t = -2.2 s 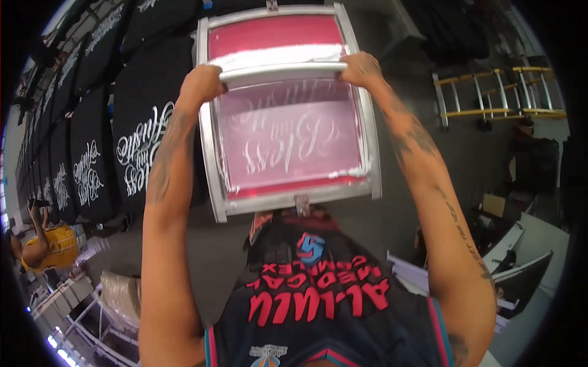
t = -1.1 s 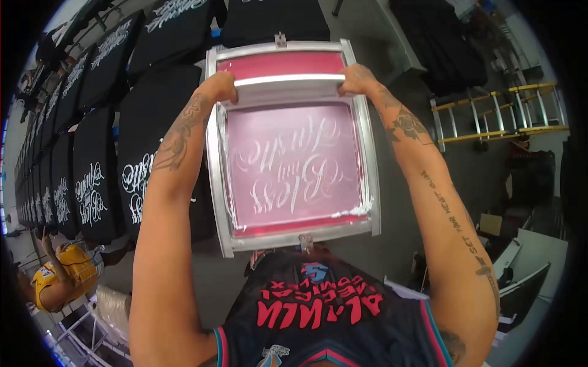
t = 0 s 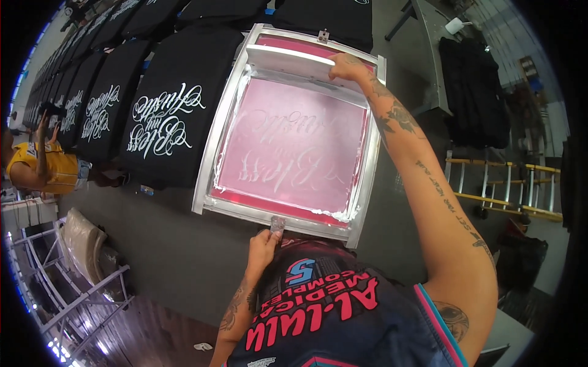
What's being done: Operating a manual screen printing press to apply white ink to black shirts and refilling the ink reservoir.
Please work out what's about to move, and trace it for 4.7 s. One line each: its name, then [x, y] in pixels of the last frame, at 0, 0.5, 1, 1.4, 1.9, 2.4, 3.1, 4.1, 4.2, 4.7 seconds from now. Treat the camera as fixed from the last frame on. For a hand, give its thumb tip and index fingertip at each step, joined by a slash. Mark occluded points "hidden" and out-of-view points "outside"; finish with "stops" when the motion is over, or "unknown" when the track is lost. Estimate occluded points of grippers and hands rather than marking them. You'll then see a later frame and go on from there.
aluminium squeegee: [308, 66] [295, 165] [301, 157] [302, 113] [280, 211] [285, 203] [285, 201] [315, 76] [322, 72] [315, 59]
left hand: [278, 232]/[274, 239] [288, 226]/[285, 231] [284, 232]/[274, 239] [236, 151]/[234, 132] [218, 204]/[226, 194] [230, 195]/[233, 186] [219, 189]/[226, 181] [259, 70]/[261, 60] [268, 66]/[269, 56] [263, 53]/[264, 45]
right hand: [331, 77]/[327, 57] [324, 170]/[317, 159] [331, 174]/[325, 159] [324, 122]/[320, 115] [342, 227]/[346, 216] [346, 221]/[348, 211] [344, 215]/[347, 207] [360, 98]/[368, 91] [365, 92]/[368, 83] [361, 76]/[364, 69]

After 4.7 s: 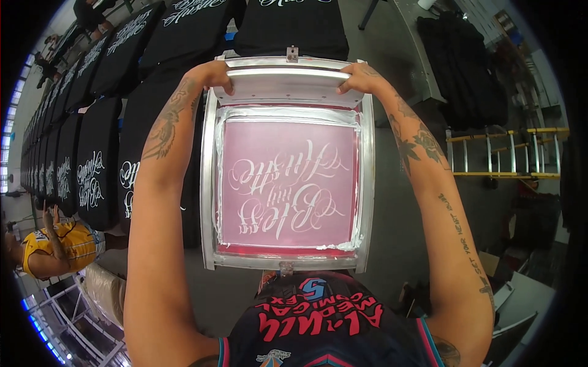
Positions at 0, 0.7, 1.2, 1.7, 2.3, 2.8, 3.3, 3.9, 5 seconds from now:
aluminium squeegee: [287, 86] [281, 94] [265, 110] [255, 157] [271, 279] [247, 140] [278, 107] [288, 104] outside
aluminium printing screen with pink mesh: [288, 165] [288, 165] [290, 161] [291, 169] [291, 172] [286, 170] [283, 173] [286, 168] [297, 13]
left hand: [229, 94]/[229, 82] [225, 103]/[226, 79] [294, 272]/[294, 280] [294, 275]/[295, 285] [299, 274]/[296, 283] [292, 281]/[291, 286] [282, 286]/[275, 295] [196, 231]/[206, 237] [239, 118]/[247, 123]
right hand: [341, 93]/[342, 83] [339, 100]/[334, 89] [310, 99]/[305, 85] [307, 124]/[300, 112] [310, 272]/[301, 264] [308, 109]/[303, 94] [304, 95]/[303, 83] [368, 224]/[360, 225] [387, 22]/[381, 31]

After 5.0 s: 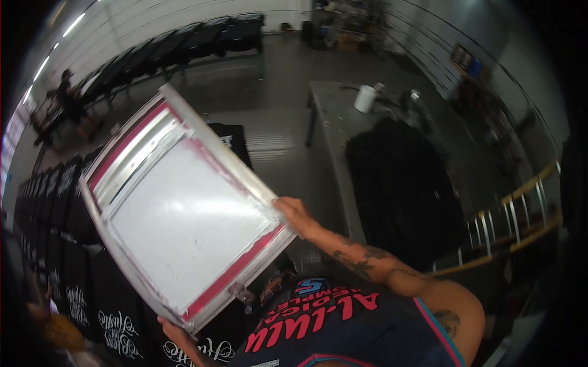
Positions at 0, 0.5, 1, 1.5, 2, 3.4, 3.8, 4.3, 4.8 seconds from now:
aluminium squeegee: [136, 158] [122, 132] [101, 178] [132, 219] [144, 238] hidden [139, 252] stops
aluminium printing screen with pink mesh: [187, 209] [161, 152] [148, 158] [171, 179] [173, 191] [189, 213] [172, 214] stops
white ink jar with yellow label: [365, 99] [365, 99] [365, 99] [365, 99] [365, 99] [365, 99] [365, 99] [411, 215] [371, 206]
long ink spatula: [377, 88] [377, 88] [377, 88] [377, 88] [377, 88] [377, 88] [377, 88] [377, 88] [351, 214]
left hand: [158, 316]/[170, 310] [157, 260]/[168, 257] [199, 234]/[205, 241] [259, 210]/[265, 211] [256, 212]/[264, 213] [257, 221]/[262, 224] [325, 196]/[329, 206] [392, 224]/[409, 230] [356, 207]/[380, 217]
right hand: [276, 203]/[275, 211] [235, 124]/[234, 133] [189, 112]/[192, 118] [178, 127]/[184, 133] [164, 146]/[170, 153] [165, 168]/[167, 174] [172, 130]/[169, 133] [270, 178]/[269, 184] [350, 197]/[346, 204]

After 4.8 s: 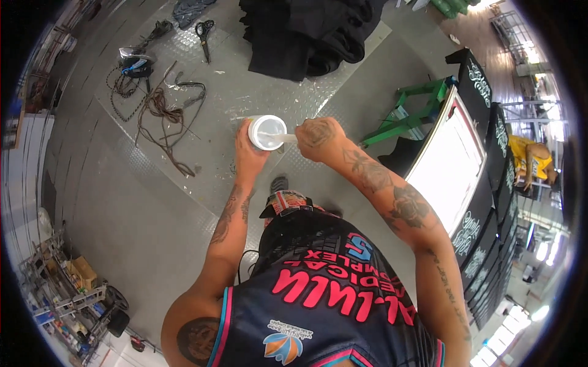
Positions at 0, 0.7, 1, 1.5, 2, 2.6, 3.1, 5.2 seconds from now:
white ink jar with yellow label: [266, 133] [259, 131] [266, 100] [430, 76] [501, 206] [502, 198] [498, 180] [469, 128]
long ink spatula: [283, 138] [273, 132] [312, 96] [442, 88] [492, 210] [484, 215] [470, 206] [452, 147]
left hand: [272, 145]/[247, 120] [234, 129]/[257, 123] [237, 90]/[262, 84] [365, 44]/[378, 20] [475, 175]/[490, 154] [483, 166]/[492, 163] [477, 147]/[481, 147] [443, 114]/[444, 95]
right hand: [306, 147]/[310, 140] [293, 141]/[295, 134] [347, 111]/[348, 107] [467, 125]/[473, 127] [494, 228]/[495, 230] [482, 224]/[480, 227] [470, 210]/[467, 216] [464, 163]/[465, 164]

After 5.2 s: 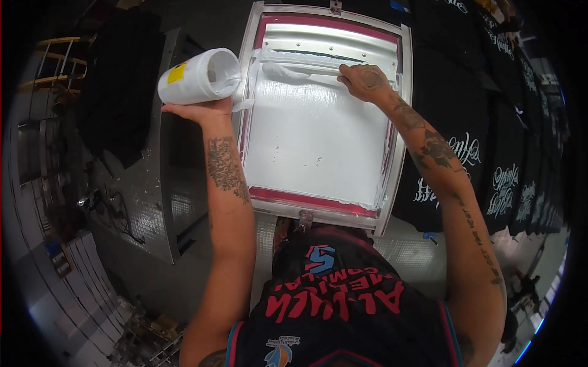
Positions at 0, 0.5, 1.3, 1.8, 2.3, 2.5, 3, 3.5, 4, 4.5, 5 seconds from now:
white ink jar with yellow label: [199, 78] [189, 100] [199, 116] [198, 122] [213, 105] [223, 92] [277, 84] [256, 87] [175, 111] [236, 61] [260, 46]
long ink spatula: [311, 71] [318, 72] [339, 85] [327, 99] [331, 107] [335, 120] [299, 95] [334, 173] [314, 168] [254, 185] [235, 171]
left hand: [160, 117]/[180, 70] [146, 132]/[175, 81] [158, 133]/[188, 97] [157, 132]/[189, 102] [168, 115]/[208, 88] [175, 106]/[217, 79] [226, 88]/[279, 67] [200, 108]/[246, 75] [145, 141]/[169, 103] [189, 63]/[232, 49] [214, 35]/[257, 30]
right hand: [339, 77]/[349, 75] [348, 81]/[353, 79] [367, 105]/[379, 105] [341, 128]/[351, 127] [332, 137]/[344, 141] [332, 161]/[337, 161] [299, 179]/[312, 166] [349, 229]/[355, 220] [330, 214]/[325, 213] [254, 219]/[247, 221] [229, 203]/[228, 205]

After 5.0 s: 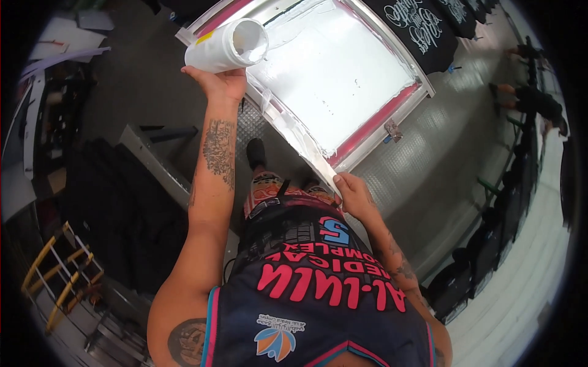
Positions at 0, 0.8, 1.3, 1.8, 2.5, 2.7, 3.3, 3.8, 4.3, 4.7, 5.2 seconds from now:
white ink jar with yellow label: [226, 46] [212, 32] [197, 28] [205, 33] [216, 69] [214, 72] [202, 66] [206, 57] [236, 43] [262, 22] [299, 8]
long ink spatula: [311, 152] [291, 112] [305, 46] [305, 69] [323, 140] [318, 144] [314, 59] [306, 60] [364, 70] [352, 44] [332, 65]
left hand: [178, 74]/[210, 39] [168, 48]/[202, 24] [151, 49]/[188, 22] [158, 56]/[193, 27] [172, 103]/[200, 62] [170, 104]/[197, 64] [162, 101]/[188, 61] [165, 91]/[188, 55] [189, 71]/[213, 36] [210, 16]/[231, 3] outside
right hand: [336, 177]/[333, 184] [313, 135]/[306, 150] [322, 91]/[327, 94] [327, 103]/[333, 101] [354, 157]/[351, 164] [347, 157]/[346, 165] [343, 92]/[341, 100] [341, 79]/[341, 84] [406, 99]/[399, 99] [388, 64]/[386, 58] [351, 79]/[355, 93]

